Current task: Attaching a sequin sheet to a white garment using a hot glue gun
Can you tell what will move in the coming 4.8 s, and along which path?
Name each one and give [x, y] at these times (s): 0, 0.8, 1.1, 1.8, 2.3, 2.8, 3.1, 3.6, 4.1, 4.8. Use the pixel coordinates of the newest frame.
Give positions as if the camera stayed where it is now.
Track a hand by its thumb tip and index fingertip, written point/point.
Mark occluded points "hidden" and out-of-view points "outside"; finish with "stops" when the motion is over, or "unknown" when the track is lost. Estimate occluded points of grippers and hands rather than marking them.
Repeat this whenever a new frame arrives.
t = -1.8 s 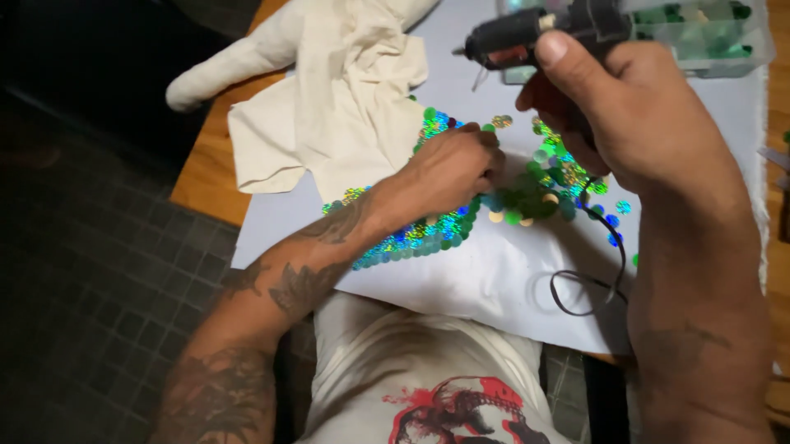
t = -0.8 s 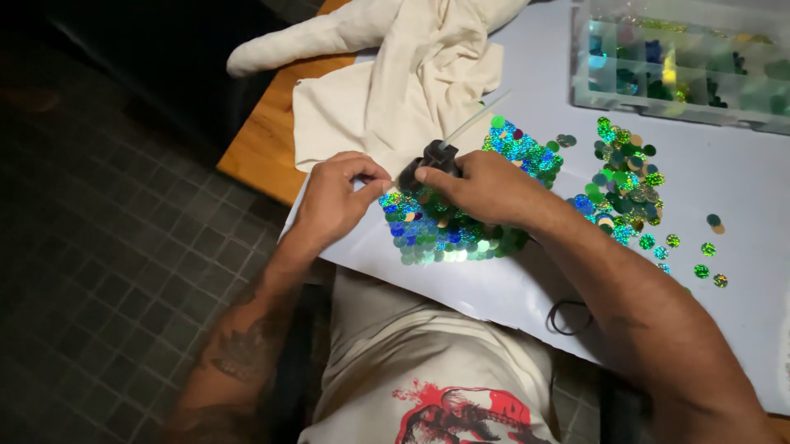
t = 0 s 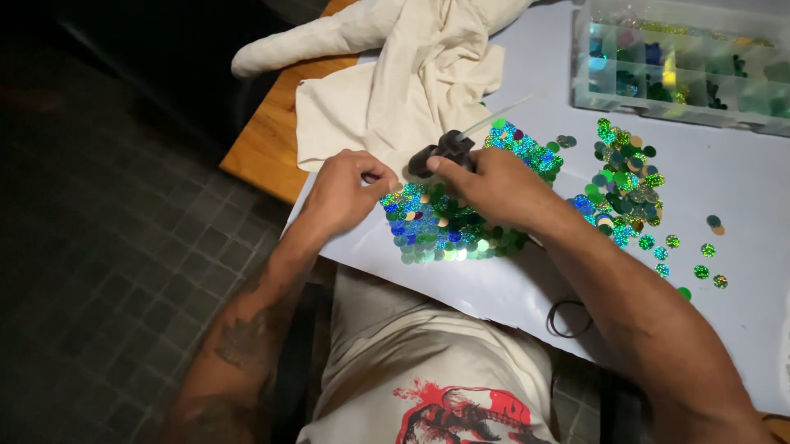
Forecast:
black hot glue gun: [447, 154] [493, 144] [515, 136] outside outside [739, 52] [707, 50] [640, 75] [429, 157] [419, 161]
teal round sequin: hidden hidden hidden hidden hidden hidden [568, 230] [543, 218] [383, 183] [383, 187]
left hand: [392, 186]/[394, 183] [395, 185]/[397, 184] [394, 188]/[394, 174] [538, 209]/[528, 204] [545, 201]/[553, 213] [567, 210]/[557, 208] [550, 225]/[559, 228] [533, 224]/[539, 220] [375, 185]/[377, 183] [374, 185]/[375, 186]
right hand: [431, 159]/[451, 195] [482, 157]/[505, 202] [500, 147]/[526, 199] outside/[754, 47] outside/[748, 41] [747, 48]/[664, 96] [713, 51]/[646, 101] [637, 80]/[606, 135] [417, 166]/[445, 198] [403, 169]/[445, 203]

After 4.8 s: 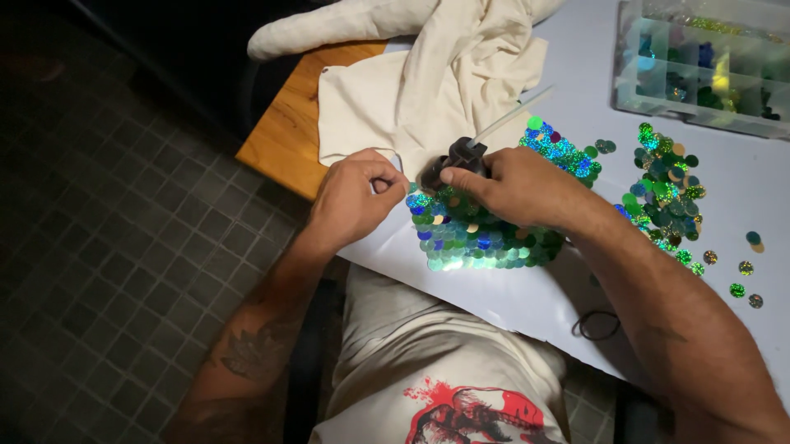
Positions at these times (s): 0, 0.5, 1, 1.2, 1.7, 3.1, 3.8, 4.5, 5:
black hot glue gun: [457, 164] [491, 153] [513, 149] [529, 142] outside [456, 166] [445, 163] [472, 161] [498, 155]
left hand: [403, 185]/[404, 185] [409, 185]/[408, 185] [417, 195]/[410, 189] [417, 195]/[409, 190] [483, 182]/[465, 183] [391, 194]/[392, 184] [391, 194]/[395, 187] [401, 194]/[400, 187] [408, 192]/[389, 180]
right hand: [440, 172]/[481, 210] [474, 161]/[497, 204] [499, 159]/[526, 204] [522, 157]/[549, 203] outside [445, 177]/[468, 212] [431, 168]/[466, 207] [462, 171]/[482, 207] [479, 170]/[508, 217]

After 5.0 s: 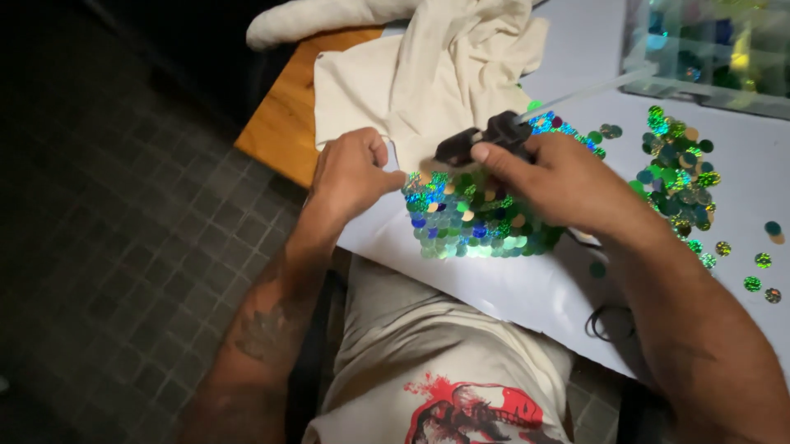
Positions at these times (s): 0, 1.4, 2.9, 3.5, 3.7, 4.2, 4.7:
black hot glue gun: [488, 139] outside outside outside outside outside outside
white garment with sequin panel: [438, 117] [446, 116] [448, 143] [443, 136] [445, 125] [446, 134] [446, 134]
left hand: [402, 180]/[383, 168] [535, 175]/[541, 140] [521, 322]/[569, 238] [505, 224]/[525, 160] [524, 211]/[532, 150] [625, 214]/[652, 185] [668, 167]/[669, 171]
right hand: [467, 154]/[499, 203] outside outside outside outside outside outside

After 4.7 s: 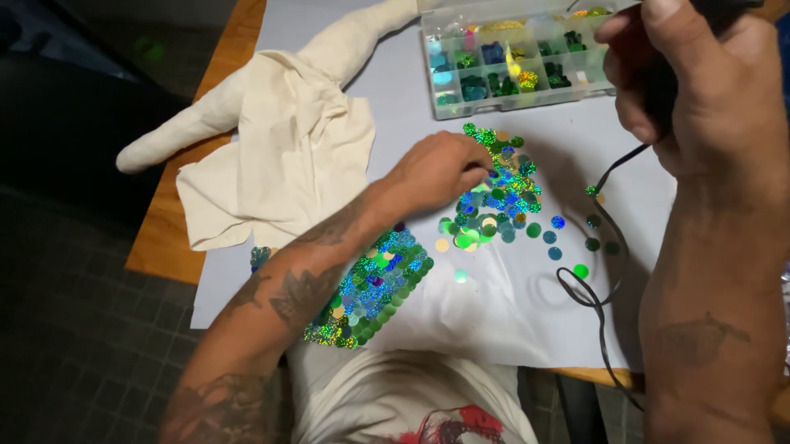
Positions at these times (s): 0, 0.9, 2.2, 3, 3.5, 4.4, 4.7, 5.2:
black hot glue gun: [667, 31] [562, 42] [528, 70] [409, 173] [348, 221] [347, 219] [355, 207] [370, 196]
dark green round sequin: hidden hidden [437, 171] [326, 191] [300, 239] [316, 249] [324, 247] [326, 247]
left hand: [481, 172]/[489, 173] [428, 164]/[455, 148] [437, 176]/[436, 177] [324, 198]/[322, 190] [290, 245]/[301, 240] [304, 252]/[309, 249] [314, 246]/[316, 245] [319, 248]/[323, 245]
right hand: outside/[616, 35] [543, 58]/[529, 89] [506, 85]/[505, 122] [408, 185]/[440, 220] [337, 230]/[377, 251] [343, 229]/[385, 246] [350, 218]/[384, 242] [356, 213]/[405, 239]

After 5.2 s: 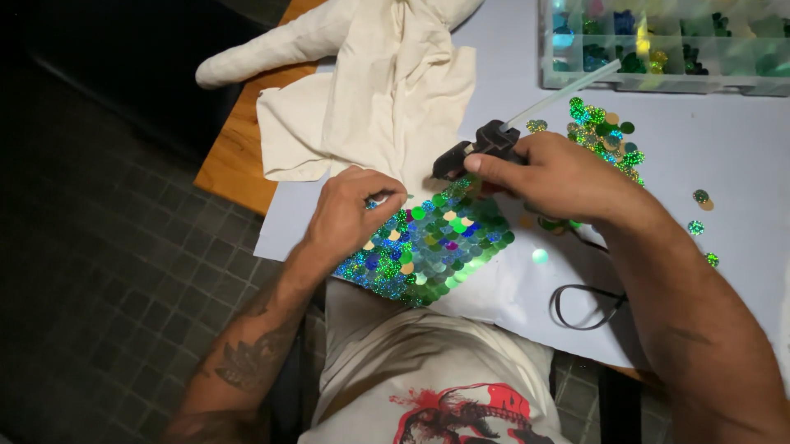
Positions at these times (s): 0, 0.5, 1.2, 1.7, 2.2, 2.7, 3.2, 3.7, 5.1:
black hot glue gun: [481, 149] [488, 145] [552, 111] [638, 62] [588, 91] [457, 174] [455, 175] [455, 173] [478, 147]
green round sequin: hidden hidden hidden hidden [563, 226] [410, 201] [413, 193] stops
left hand: [402, 196]/[408, 193] [399, 208]/[402, 208] [368, 209]/[408, 208] [516, 241]/[495, 247] [535, 249]/[544, 258] [400, 200]/[408, 193] [401, 191]/[408, 187] [404, 193]/[411, 188] [410, 200]/[415, 198]
right hand: [465, 165]/[506, 203] [474, 160]/[521, 199] [539, 118]/[543, 172] [627, 67]/[594, 110] [577, 99]/[557, 140] [447, 179]/[478, 210] [443, 181]/[474, 214] [441, 180]/[476, 212] [465, 157]/[492, 187]

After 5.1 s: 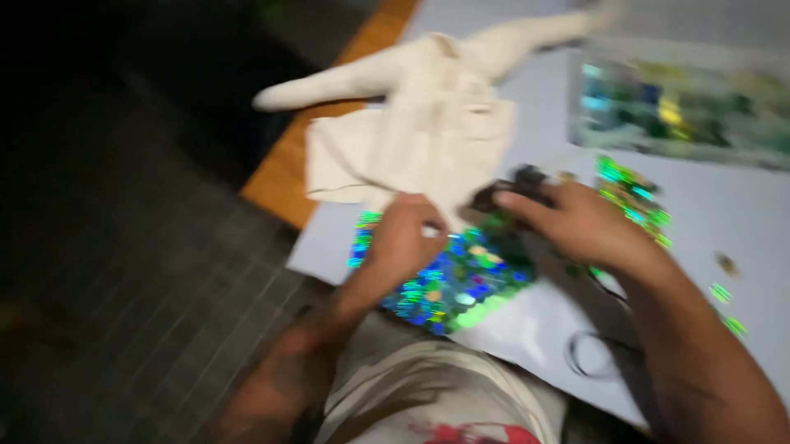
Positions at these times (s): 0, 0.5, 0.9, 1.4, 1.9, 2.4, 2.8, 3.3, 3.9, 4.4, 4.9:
black hot glue gun: [512, 194] [528, 190] [540, 187] [556, 184] [571, 180] [650, 151] [730, 129] [697, 132] [507, 209] [502, 212] [500, 215]
green round sequin: [447, 232] [450, 243] [463, 242] [449, 234] [453, 234] hidden hidden hidden hidden hidden hidden
dark green round sequin: hidden hidden hidden hidden hidden hidden hidden [591, 196] [453, 227] [458, 228] [460, 229]
left hand: [440, 235]/[445, 234] [443, 248]/[441, 249] [448, 253]/[457, 247] [420, 242]/[447, 238] [416, 254]/[453, 238] [431, 243]/[469, 221] [565, 227]/[557, 233] [565, 201]/[581, 208] [443, 223]/[449, 219] [448, 224]/[454, 222] [448, 224]/[454, 224]

